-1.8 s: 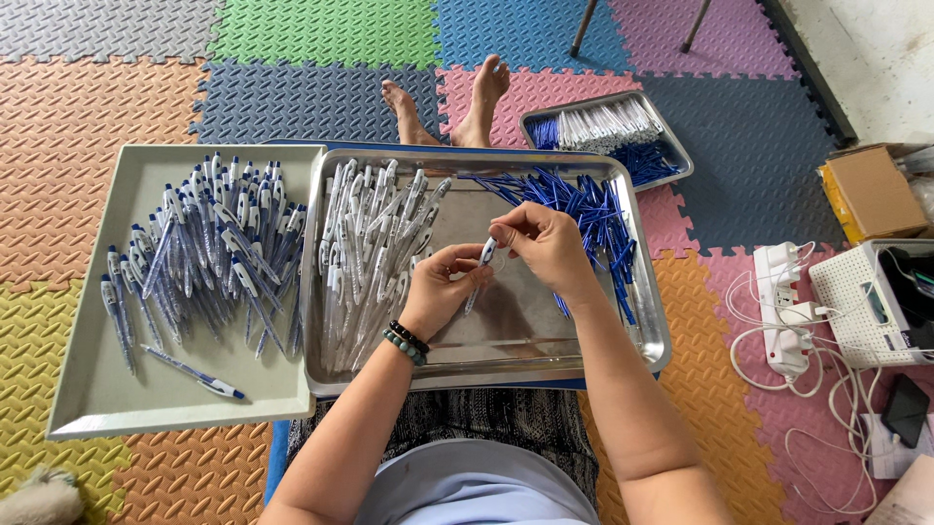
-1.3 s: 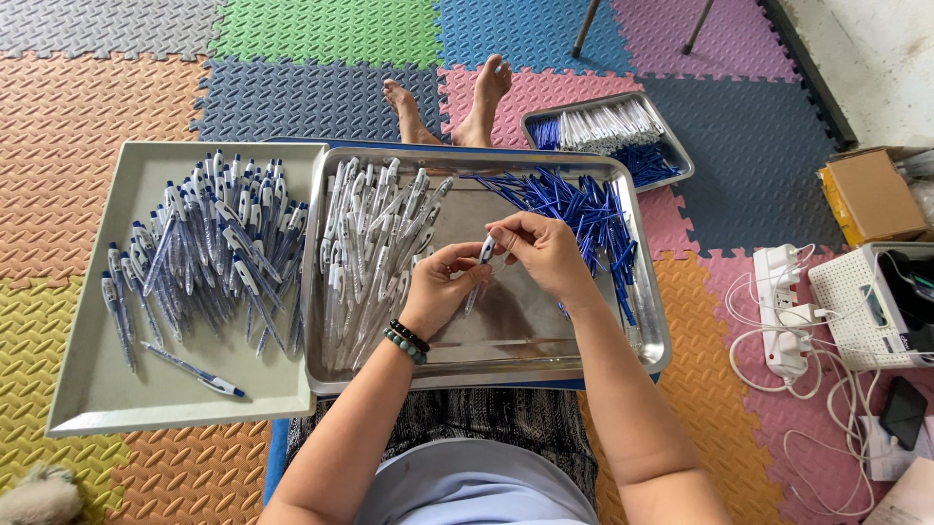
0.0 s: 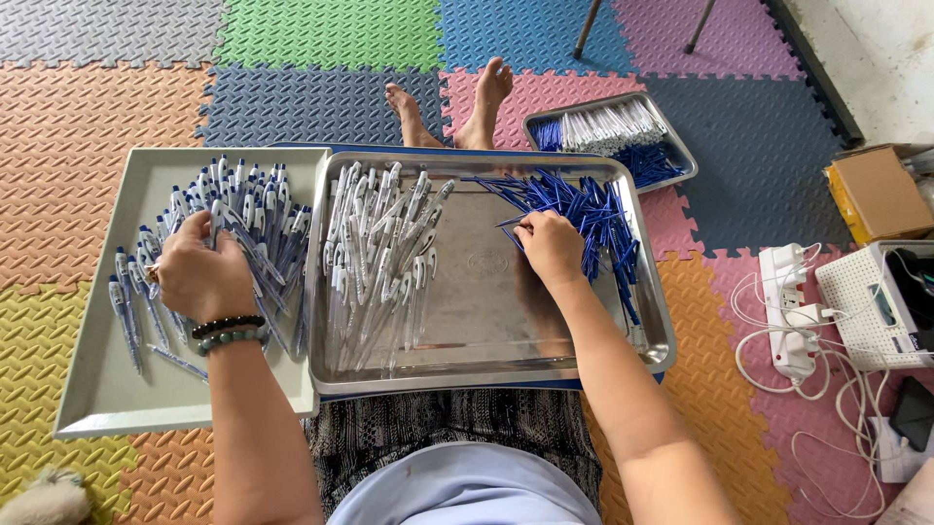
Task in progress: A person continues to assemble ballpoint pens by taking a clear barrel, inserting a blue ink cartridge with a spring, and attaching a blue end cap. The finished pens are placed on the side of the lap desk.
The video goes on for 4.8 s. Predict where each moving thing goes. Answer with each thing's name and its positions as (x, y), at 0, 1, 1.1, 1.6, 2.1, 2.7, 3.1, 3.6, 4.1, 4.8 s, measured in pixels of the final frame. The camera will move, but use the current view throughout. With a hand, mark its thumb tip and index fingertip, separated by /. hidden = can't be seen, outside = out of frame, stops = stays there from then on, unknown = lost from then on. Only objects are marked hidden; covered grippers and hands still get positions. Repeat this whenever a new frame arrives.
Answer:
clear pen barrel with white clip: hidden (416, 249) (446, 249) (489, 272) stops
thin blue ink cartridge: hidden hidden hidden hidden hidden (508, 243) (529, 204) (512, 207) (490, 269) hidden
left hand: (219, 235)/(208, 215) (419, 236)/(423, 229) (439, 227)/(451, 218) (490, 259)/(495, 240) stops
right hand: (517, 228)/(523, 227) (519, 228)/(520, 219) (518, 221)/(523, 213) (508, 217)/(512, 212) (502, 228)/(508, 223) (517, 243)/(521, 246) (534, 194)/(553, 162) (516, 197)/(532, 166) (495, 228)/(498, 226) (567, 242)/(566, 238)

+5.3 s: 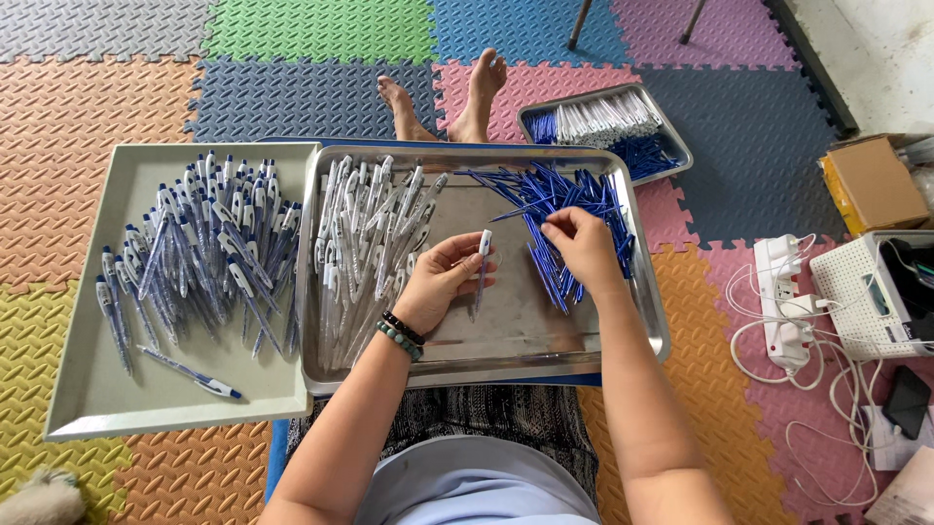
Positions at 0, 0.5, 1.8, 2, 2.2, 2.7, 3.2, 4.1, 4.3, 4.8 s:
blue end cap with stem: (556, 233) (511, 230) (510, 218) (507, 221) (506, 222) (499, 228) (500, 228) (498, 234) stops
left hand: (482, 255)/(485, 235) (484, 257)/(489, 238) (492, 263)/(493, 243) stops
right hand: (545, 228)/(547, 222) (507, 224)/(505, 200) (514, 208)/(523, 187) (510, 212)/(517, 199) (508, 212)/(513, 198) (498, 218)/(496, 203) (495, 222)/(497, 204) (499, 224)/(495, 217) (499, 226)/(494, 222) (496, 237)/(491, 231)

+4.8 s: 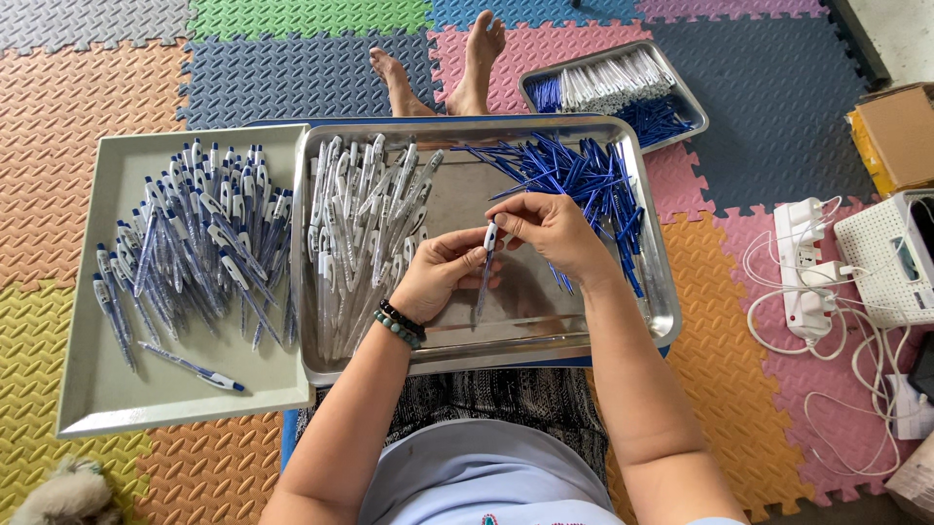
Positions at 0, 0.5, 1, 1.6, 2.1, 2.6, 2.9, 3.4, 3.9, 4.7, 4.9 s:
clear pen barrel with white clip: (486, 264) (485, 273) (475, 257) (219, 219) hidden hidden hidden hidden hidden hidden hidden
clear pen barrel with white clip: hidden hidden hidden hidden hidden (456, 238) (481, 252) stops
left hand: (488, 249)/(495, 229) (490, 253)/(498, 233) (476, 238)/(477, 207) (220, 226)/(201, 195) (420, 231)/(407, 227) (471, 234)/(458, 230) (482, 236)/(489, 222) stops
right hand: (493, 219)/(488, 213) (493, 225)/(494, 222) (527, 196)/(529, 194) (550, 243)/(556, 244) (546, 235)/(544, 229) (533, 214)/(530, 202) (507, 200)/(512, 190) (489, 214)/(493, 206) (534, 206)/(533, 203) (550, 228)/(551, 228) (537, 212)/(538, 200)

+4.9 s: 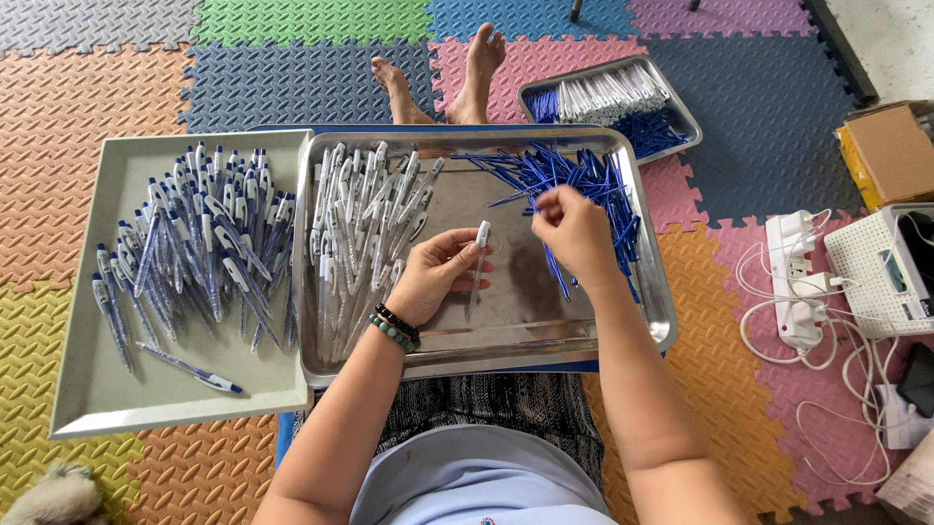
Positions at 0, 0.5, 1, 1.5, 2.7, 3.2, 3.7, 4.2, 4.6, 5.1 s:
thin blue ink cartridge: (543, 209) (517, 196) (495, 221) (480, 265) hidden hidden hidden hidden hidden hidden
blue end cap with stem: hidden hidden hidden hidden (505, 220) (499, 235) (509, 201) (497, 204) (492, 215) (492, 216)
right hand: (536, 220)/(537, 207) (531, 176)/(546, 146) (500, 199)/(503, 181) (490, 219)/(489, 215) (505, 220)/(501, 193) (507, 239)/(503, 212) (504, 193)/(514, 175) (491, 198)/(499, 183) (488, 200)/(491, 194) (494, 198)/(490, 190)

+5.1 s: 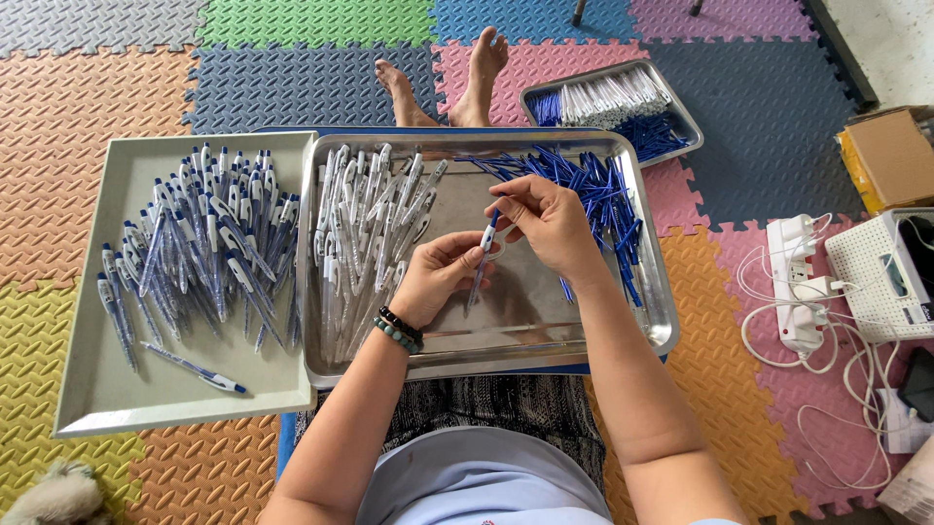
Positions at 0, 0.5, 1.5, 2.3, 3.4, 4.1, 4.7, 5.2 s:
left hand: (483, 249)/(488, 236) (480, 248)/(486, 235) (482, 250)/(488, 240) (482, 251)/(489, 243) (293, 201)/(286, 183) (322, 200)/(315, 178) (382, 208)/(383, 206) (481, 250)/(477, 221)
right hand: (496, 200)/(493, 191) (494, 207)/(489, 206) (483, 224)/(484, 231) (486, 222)/(489, 218) (566, 232)/(565, 228) (567, 259)/(568, 262) (543, 250)/(537, 232) (503, 211)/(506, 202)

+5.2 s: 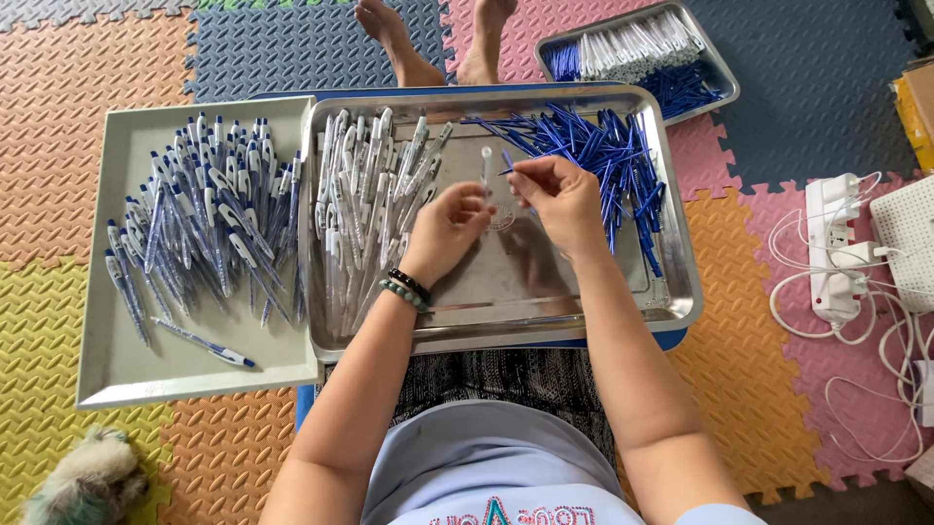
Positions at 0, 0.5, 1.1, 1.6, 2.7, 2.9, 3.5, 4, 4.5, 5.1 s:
clear pen barrel with white clip: (486, 182) (498, 202) (496, 202) (468, 185) (496, 211) (496, 209) (488, 201) (492, 210) (500, 220) (499, 222)
thin blue ink cartridge: (509, 165) (509, 165) (509, 165) (491, 177) (506, 131) (493, 171) hidden hidden hidden hidden
blue end cap with stem: hidden hidden hidden hidden hidden (651, 255) (651, 255) (595, 221) (529, 154) (518, 163)
left hand: (490, 219)/(486, 188) (491, 234)/(492, 207) (494, 232)/(495, 205) (473, 204)/(470, 174) (494, 222)/(502, 197) (493, 220)/(502, 196) (490, 213)/(496, 187) (495, 221)/(499, 197) (500, 231)/(507, 206) (500, 231)/(507, 204)
right hand: (512, 177)/(515, 166) (520, 164)/(530, 156) (515, 168)/(519, 165) (506, 192)/(506, 181) (517, 149)/(540, 96) (512, 162)/(518, 136) (657, 235)/(655, 232) (598, 232)/(592, 202) (536, 145)/(546, 128) (520, 157)/(526, 139)

